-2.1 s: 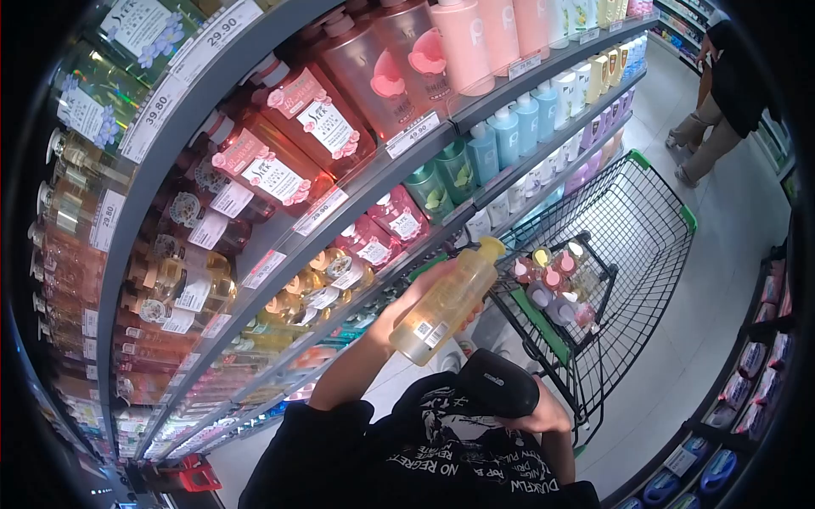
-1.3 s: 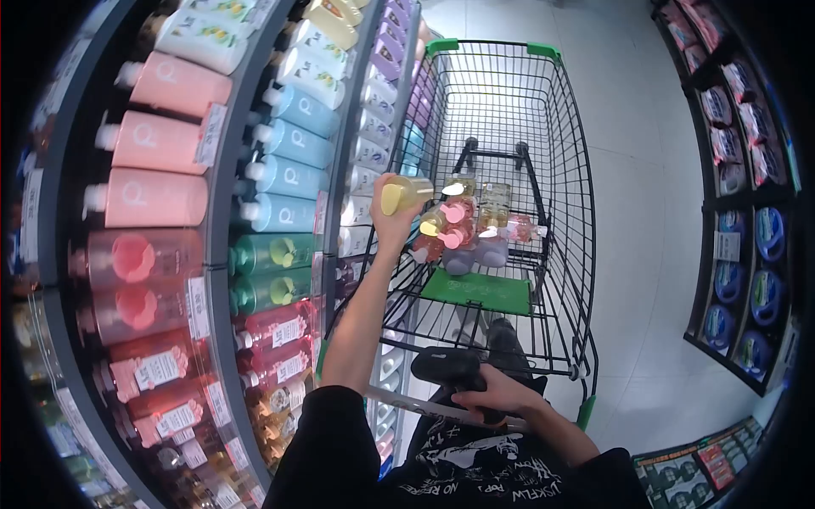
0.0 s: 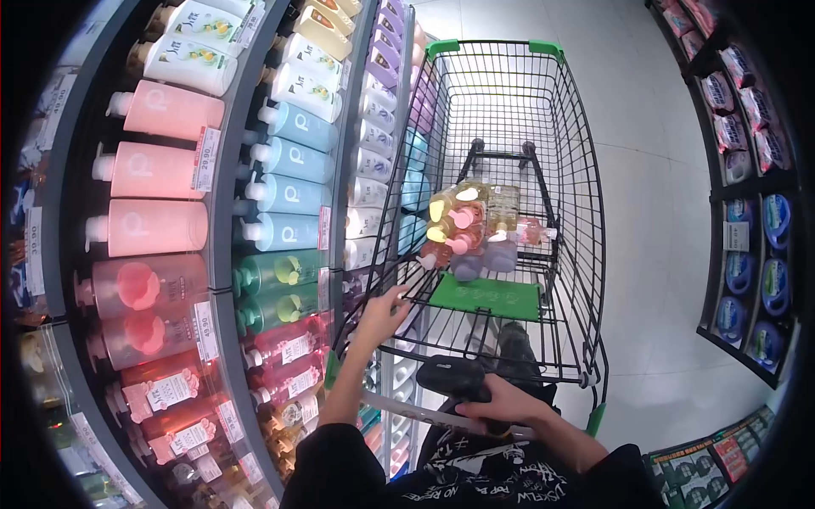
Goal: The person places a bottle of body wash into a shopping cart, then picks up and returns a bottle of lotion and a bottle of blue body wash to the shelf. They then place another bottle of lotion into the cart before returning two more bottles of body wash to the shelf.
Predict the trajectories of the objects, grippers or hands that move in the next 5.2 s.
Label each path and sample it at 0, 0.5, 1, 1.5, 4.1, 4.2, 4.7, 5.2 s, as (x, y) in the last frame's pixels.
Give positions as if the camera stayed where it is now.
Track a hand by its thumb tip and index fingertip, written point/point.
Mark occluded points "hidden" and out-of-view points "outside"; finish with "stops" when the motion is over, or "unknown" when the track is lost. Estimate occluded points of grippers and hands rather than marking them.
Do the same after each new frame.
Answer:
black barcode scanner: (458, 382) (456, 401) (453, 423) (448, 448) outside outside outside outside
wire shopping cart with green trim: (494, 216) (493, 227) (481, 242) (478, 246) hidden hidden hidden hidden
left hand: (410, 307)/(407, 287) (404, 324)/(400, 307) (391, 339)/(388, 326) (392, 359)/(388, 347) unknown
right hand: (458, 412)/(463, 406) (455, 429)/(452, 417) (454, 448)/(450, 436) (452, 466)/(448, 454) unknown

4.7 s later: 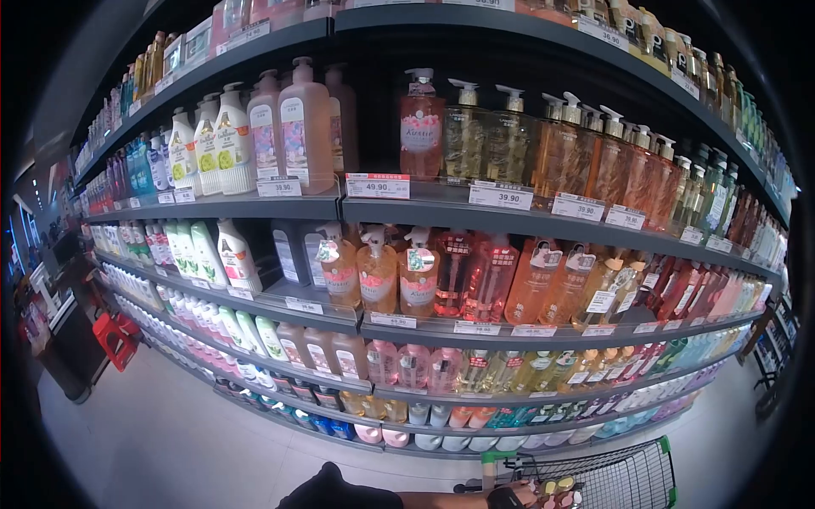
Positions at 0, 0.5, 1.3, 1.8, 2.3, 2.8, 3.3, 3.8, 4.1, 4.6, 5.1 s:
black barcode scanner: (504, 500) outside hidden hidden (244, 448) (209, 425) (196, 410) (175, 381) (179, 377) (190, 384) (179, 378)
wire shopping cart with green trim: hidden hidden hidden hidden (433, 502) (353, 498) (326, 485) stops
white pump bottle with green rose label: (185, 155) (185, 155) (185, 155) (185, 155) (185, 155) (185, 155) (185, 155) (184, 150) (185, 148) (171, 147) (121, 164)
right hand: outside/(495, 508) outside unknown

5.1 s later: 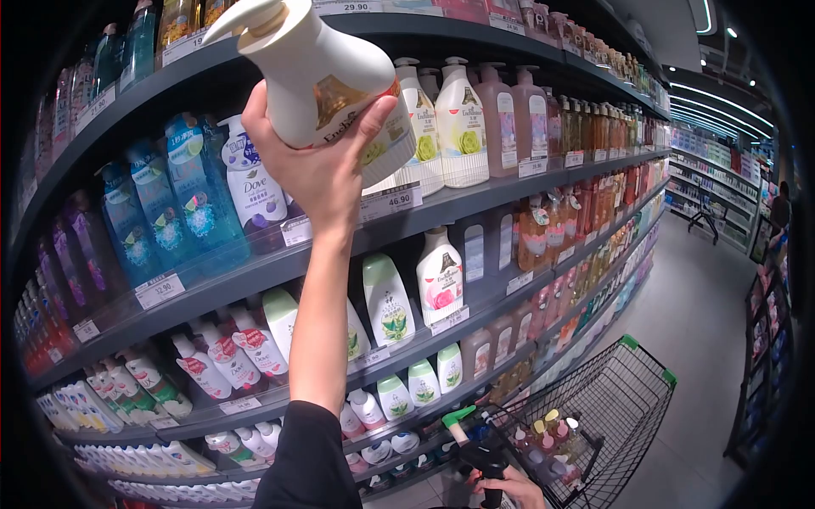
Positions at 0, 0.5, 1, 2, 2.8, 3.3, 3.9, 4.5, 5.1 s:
black barcode scanner: (486, 464) (539, 456) (518, 486) (535, 470) (580, 467) (573, 470) (579, 450) (557, 454) (520, 447)
white pump bottle with green rose label: (334, 95) (429, 347) (442, 400) (482, 389) (598, 431) (580, 476) (568, 477) (572, 483) (572, 483)
left hand: (392, 106)/(291, 82) (376, 331)/(416, 301) (444, 377)/(488, 377) (474, 357)/(515, 356) (601, 440)/(605, 421) (582, 483)/(588, 478) (553, 491)/(569, 486) (563, 339)/(568, 331) (418, 114)/(381, 98)
right hand: (485, 483)/(479, 475) (533, 474)/(523, 467) outside/(510, 484) (519, 495)/(521, 474) (577, 482)/(568, 474) (569, 484)/(562, 480) (580, 458)/(574, 461) (550, 473)/(542, 468) (521, 461)/(514, 470)

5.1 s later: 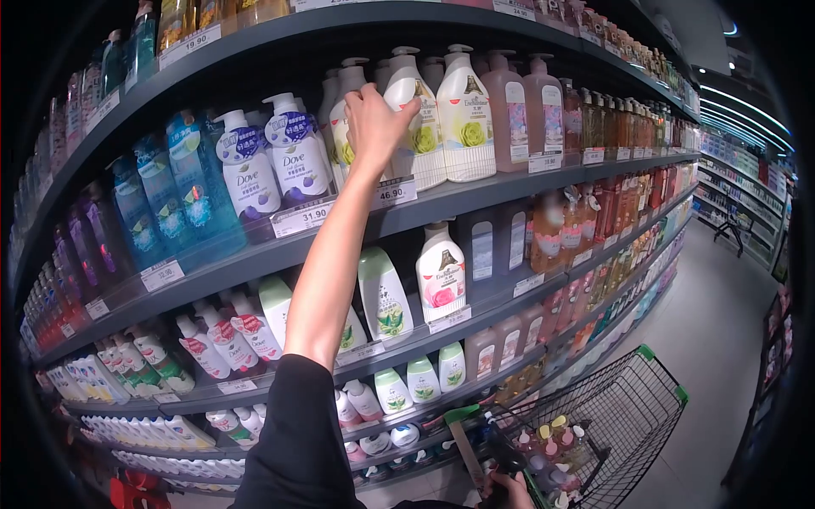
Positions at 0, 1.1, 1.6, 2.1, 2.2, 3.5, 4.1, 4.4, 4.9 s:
black barcode scanner: (506, 459) (504, 465) (504, 457) (512, 464) (516, 465) (555, 474) (544, 474) (550, 477) (552, 484)
white pump bottle with green rose label: (414, 121) (415, 95) (435, 254) (446, 378) (445, 384) (517, 394) (619, 428) (616, 461) (594, 475)
left hand: (413, 104)/(376, 88) (438, 105)/(390, 71) (392, 251)/(407, 222) (448, 358)/(490, 355) (451, 367)/(490, 364) (532, 373)/(551, 378) (624, 433)/(632, 412) (616, 463)/(630, 449) (590, 470)/(596, 464)
right hand: (504, 474)/(495, 483) (502, 478)/(499, 479) (497, 475)/(496, 468) (506, 476)/(500, 469) (510, 476)/(503, 470) (548, 486)/(542, 483) (537, 481)/(531, 484) (543, 484)/(536, 488) (548, 486)/(538, 489)

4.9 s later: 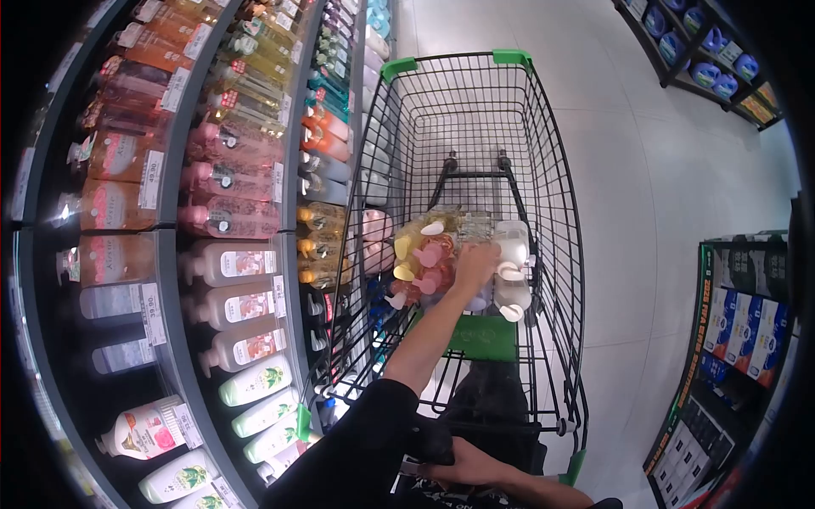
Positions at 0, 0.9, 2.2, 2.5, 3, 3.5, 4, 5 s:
black barcode scanner: (432, 443) (404, 462) (370, 495) (385, 497) outside outside outside outside
wire shopping cart with green trim: (461, 235) (461, 235) (404, 327) (401, 369) (383, 488) (376, 500) outside outside
left hand: (498, 264)/(497, 250) (365, 421)/(356, 404) (373, 467)/(372, 459) (384, 481)/(382, 476) outside outside outside unknown
right hand: (419, 471)/(420, 464) (421, 491)/(407, 467) outside/(381, 493) outside/(402, 499) outside outside outside outside

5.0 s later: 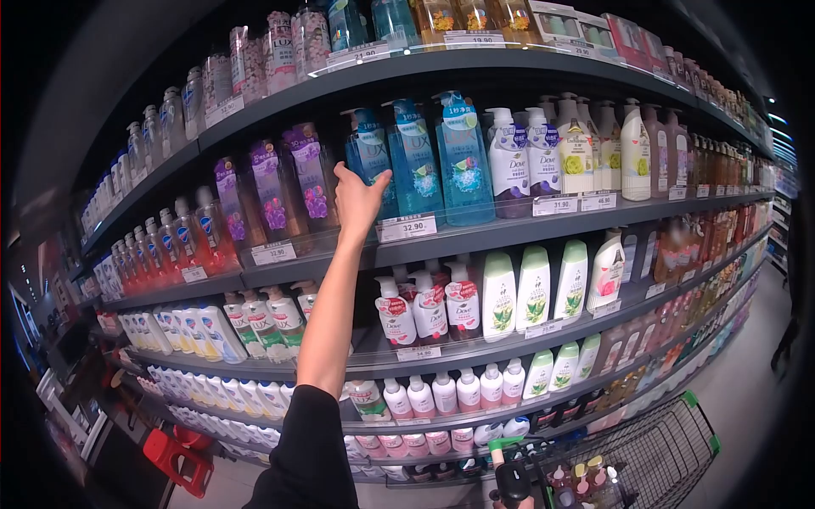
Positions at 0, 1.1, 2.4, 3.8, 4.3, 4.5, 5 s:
black barcode scanner: (513, 482) (513, 479) (531, 487) (541, 508) outside outside (589, 499)
blue LUX body wash bottle: (369, 162) (380, 219) (451, 456) (518, 440) (641, 422) (638, 440) (622, 449)
left hand: (385, 175)/(343, 165) (383, 229)/(368, 209) (451, 449)/(477, 452) (512, 416)/(542, 428) (642, 433)/(648, 413) (637, 448)/(643, 432) (618, 457)/(627, 439)
right hand: (497, 503)/(501, 501) (496, 499)/(501, 497) (513, 502)/(518, 491) outside outside outside (591, 506)/(579, 508)

